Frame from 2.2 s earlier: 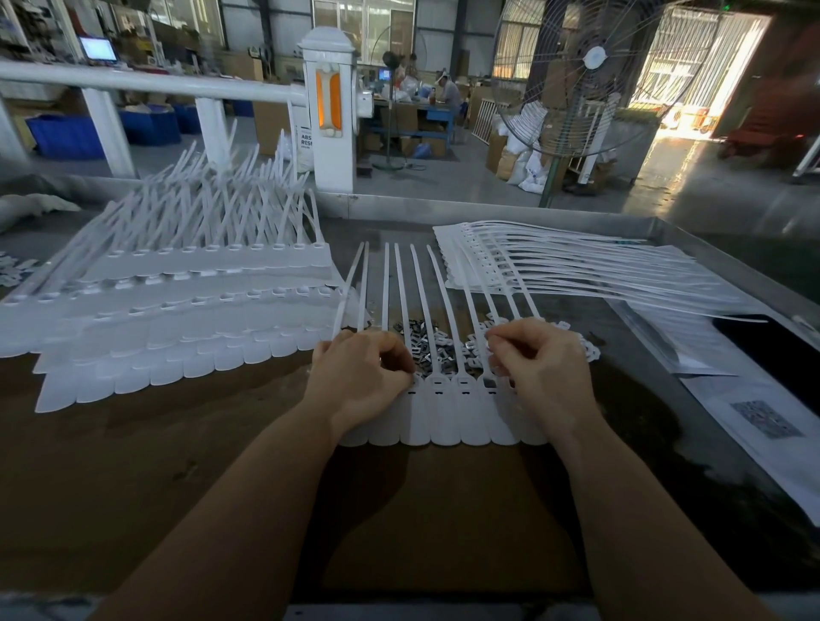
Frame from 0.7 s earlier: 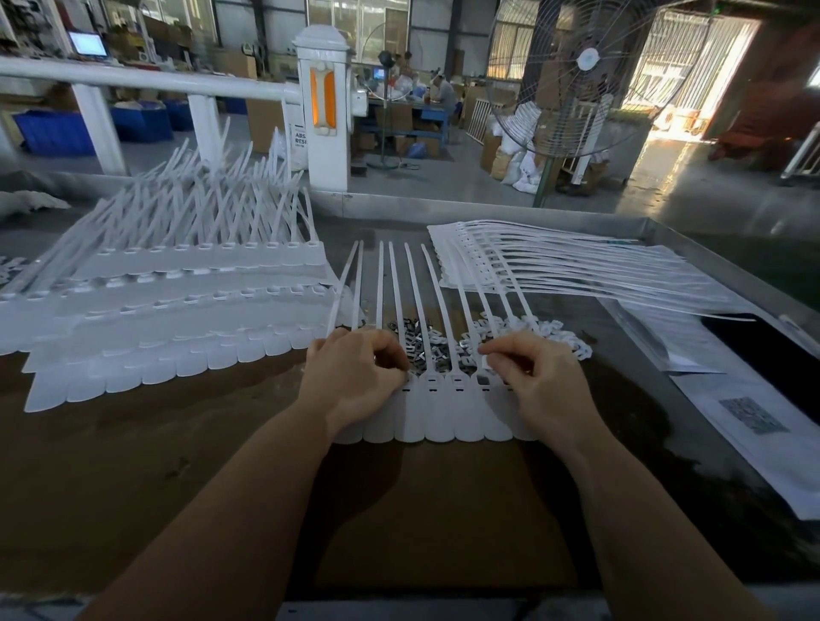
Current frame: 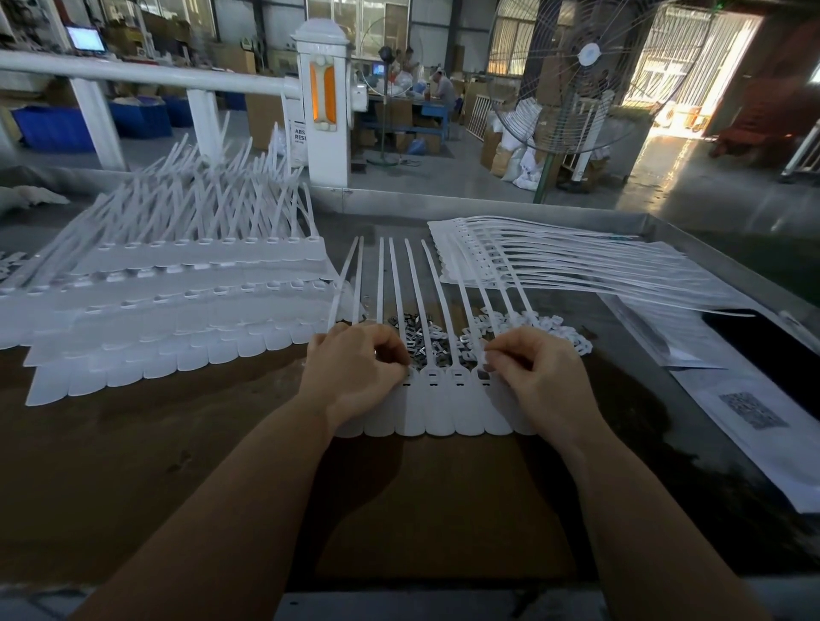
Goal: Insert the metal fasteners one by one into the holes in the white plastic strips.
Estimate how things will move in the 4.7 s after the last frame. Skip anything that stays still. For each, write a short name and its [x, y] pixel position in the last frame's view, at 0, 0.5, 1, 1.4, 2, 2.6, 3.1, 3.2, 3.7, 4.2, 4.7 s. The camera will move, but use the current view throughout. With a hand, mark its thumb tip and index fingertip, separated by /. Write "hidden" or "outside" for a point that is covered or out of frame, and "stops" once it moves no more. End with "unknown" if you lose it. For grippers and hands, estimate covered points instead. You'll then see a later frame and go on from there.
right hand: [487, 349]/[480, 343] [486, 356]/[485, 361] [480, 355]/[480, 361] [479, 363]/[481, 361] [489, 349]/[486, 346] [494, 343]/[486, 338] [496, 342]/[485, 340] [496, 341]/[484, 341] [497, 340]/[486, 339] [494, 341]/[485, 340] [516, 318]/[508, 299]

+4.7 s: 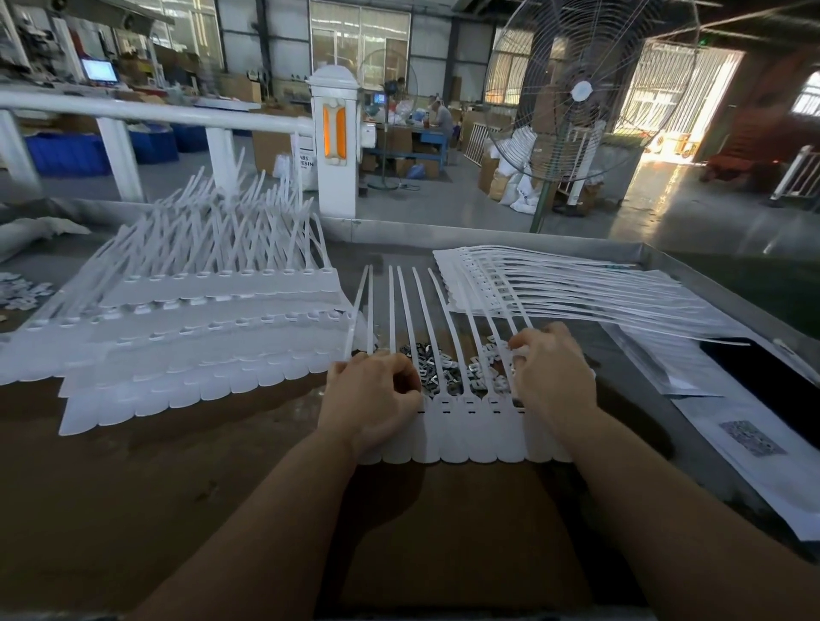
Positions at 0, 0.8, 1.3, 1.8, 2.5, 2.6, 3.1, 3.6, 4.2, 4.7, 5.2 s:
right hand: [523, 349]/[514, 330] [517, 345]/[514, 343] [538, 370]/[536, 374] [546, 365]/[540, 368] [548, 383]/[542, 378] [544, 382]/[541, 378] [553, 379]/[550, 375] [545, 391]/[541, 393] [538, 393]/[542, 378] [532, 399]/[537, 377] [524, 365]/[516, 358]

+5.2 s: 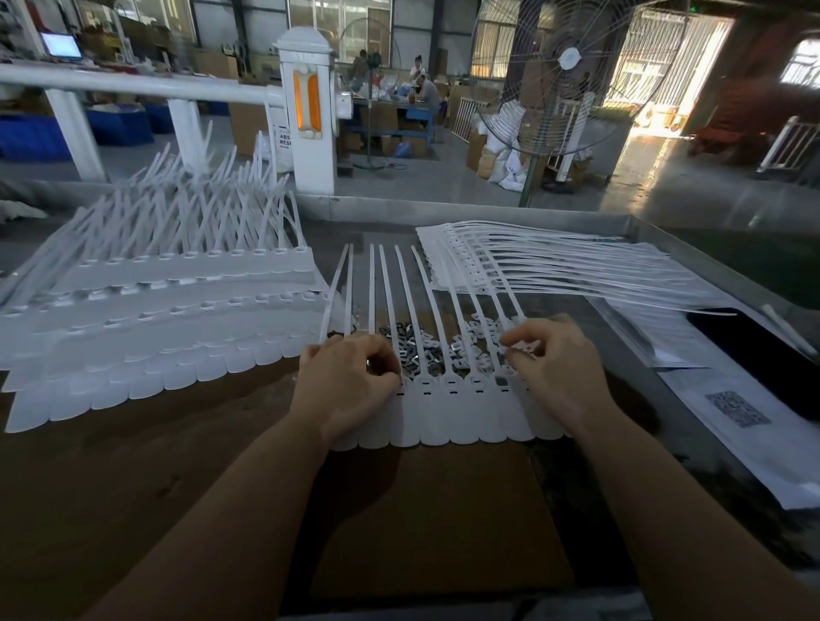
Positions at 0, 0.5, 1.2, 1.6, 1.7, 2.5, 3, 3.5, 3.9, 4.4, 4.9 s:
left hand: [400, 364]/[399, 370] [399, 366]/[398, 373] [396, 365]/[401, 372] [397, 366]/[402, 370] [398, 365]/[402, 369] [398, 366]/[400, 373] [399, 366]/[398, 371] [399, 366]/[401, 372] [393, 366]/[401, 369] [343, 340]/[364, 333] [323, 338]/[327, 321]
right hand: [507, 343]/[498, 335] [471, 352]/[470, 344] [551, 348]/[549, 350] [554, 352]/[554, 336] [556, 354]/[550, 344] [544, 373]/[544, 372] [541, 377]/[542, 364] [558, 359]/[546, 352] [455, 357]/[441, 344] [420, 367]/[408, 351] [518, 347]/[535, 325]

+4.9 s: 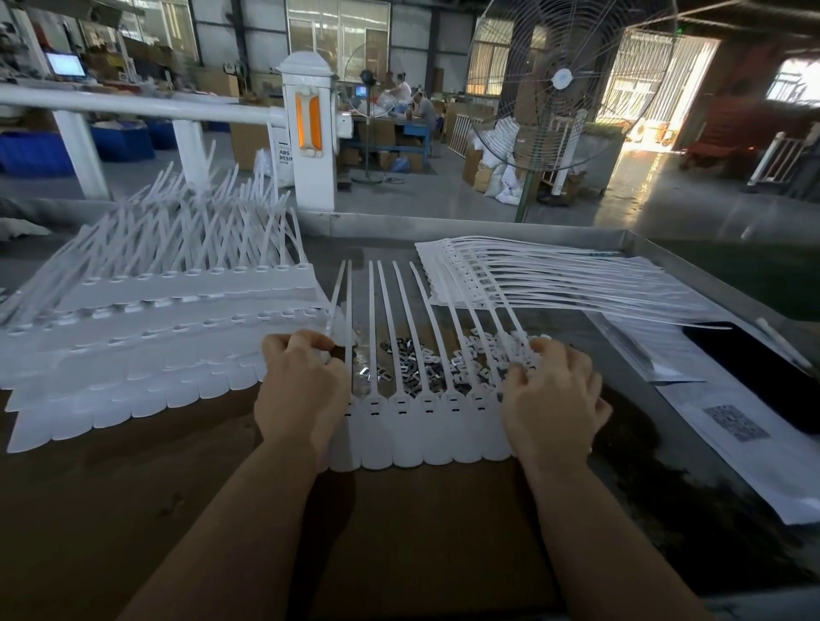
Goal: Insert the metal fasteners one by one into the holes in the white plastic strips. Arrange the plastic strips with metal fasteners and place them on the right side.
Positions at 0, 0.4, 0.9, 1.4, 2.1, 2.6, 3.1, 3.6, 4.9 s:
white plastic seal-tie strip: [434, 417] [435, 419] [431, 408] [436, 377] [458, 294] [450, 259] [474, 268] [467, 297] [426, 320]
left hand: [327, 353]/[330, 336] [326, 341]/[325, 326] [309, 318]/[309, 315] [292, 306]/[301, 308] [325, 310]/[342, 322] [330, 316]/[346, 331] [345, 320]/[352, 330] [354, 327]/[358, 334] [362, 341]/[359, 341]
right hand: [519, 361]/[536, 339] [534, 364]/[553, 337] [540, 355]/[540, 343] [553, 338]/[558, 324] [577, 303]/[593, 295] [587, 266]/[610, 258] [572, 279]/[590, 273] [542, 298]/[558, 294] [428, 379]/[422, 371]

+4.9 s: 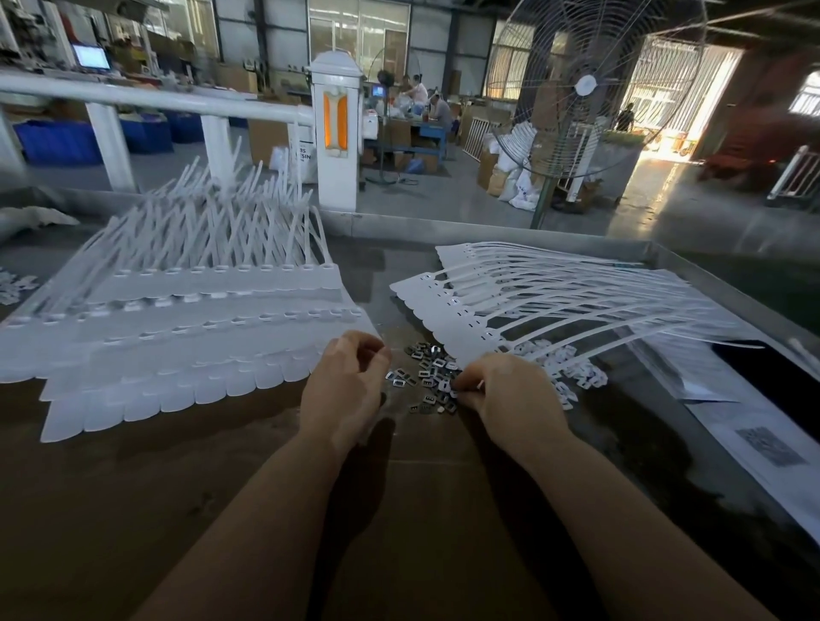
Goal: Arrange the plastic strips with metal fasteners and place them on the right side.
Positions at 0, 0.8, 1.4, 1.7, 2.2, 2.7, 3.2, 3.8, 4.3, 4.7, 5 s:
white plastic seal-tie strip: [456, 321] [456, 321] [456, 321] [456, 321] [471, 329] [469, 329] [471, 333] [471, 333] [471, 333] [472, 334] [467, 326]
left hand: [388, 343]/[386, 343] [393, 349]/[386, 343] [394, 352]/[386, 342] [395, 354]/[387, 344] stops
right hand: [454, 385]/[446, 376] [461, 380]/[456, 367] [494, 349]/[493, 344] [512, 335]/[506, 336] [508, 339]/[509, 342] [516, 356]/[515, 348] [539, 337]/[523, 325] [538, 343]/[510, 327] [527, 333]/[513, 323] [561, 352]/[576, 350] [539, 348]/[543, 346]

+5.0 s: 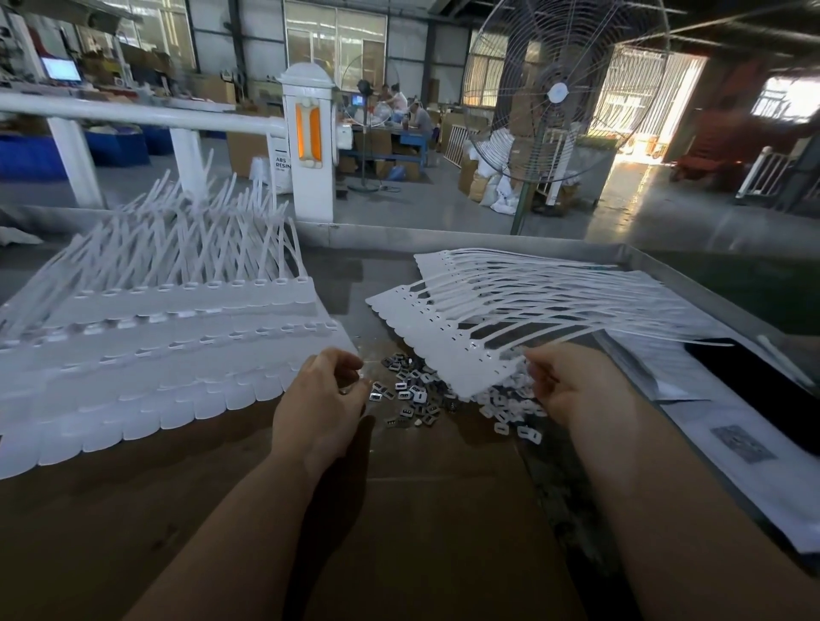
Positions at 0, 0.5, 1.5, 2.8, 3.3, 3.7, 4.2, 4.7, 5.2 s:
white plastic seal-tie strip: [443, 337] [443, 330] [446, 299] [444, 289] stops
left hand: [371, 373]/[363, 363] [370, 374]/[362, 362] [372, 368]/[365, 359] [374, 372]/[367, 361] [354, 358]/[354, 349] [289, 301]/[273, 287] [280, 283]/[272, 298] [280, 278]/[282, 289] [297, 288]/[295, 289]
right hand: [514, 356]/[519, 354] [490, 364]/[522, 324] [472, 314]/[506, 284] [459, 362]/[461, 345] [458, 368]/[449, 347] stops

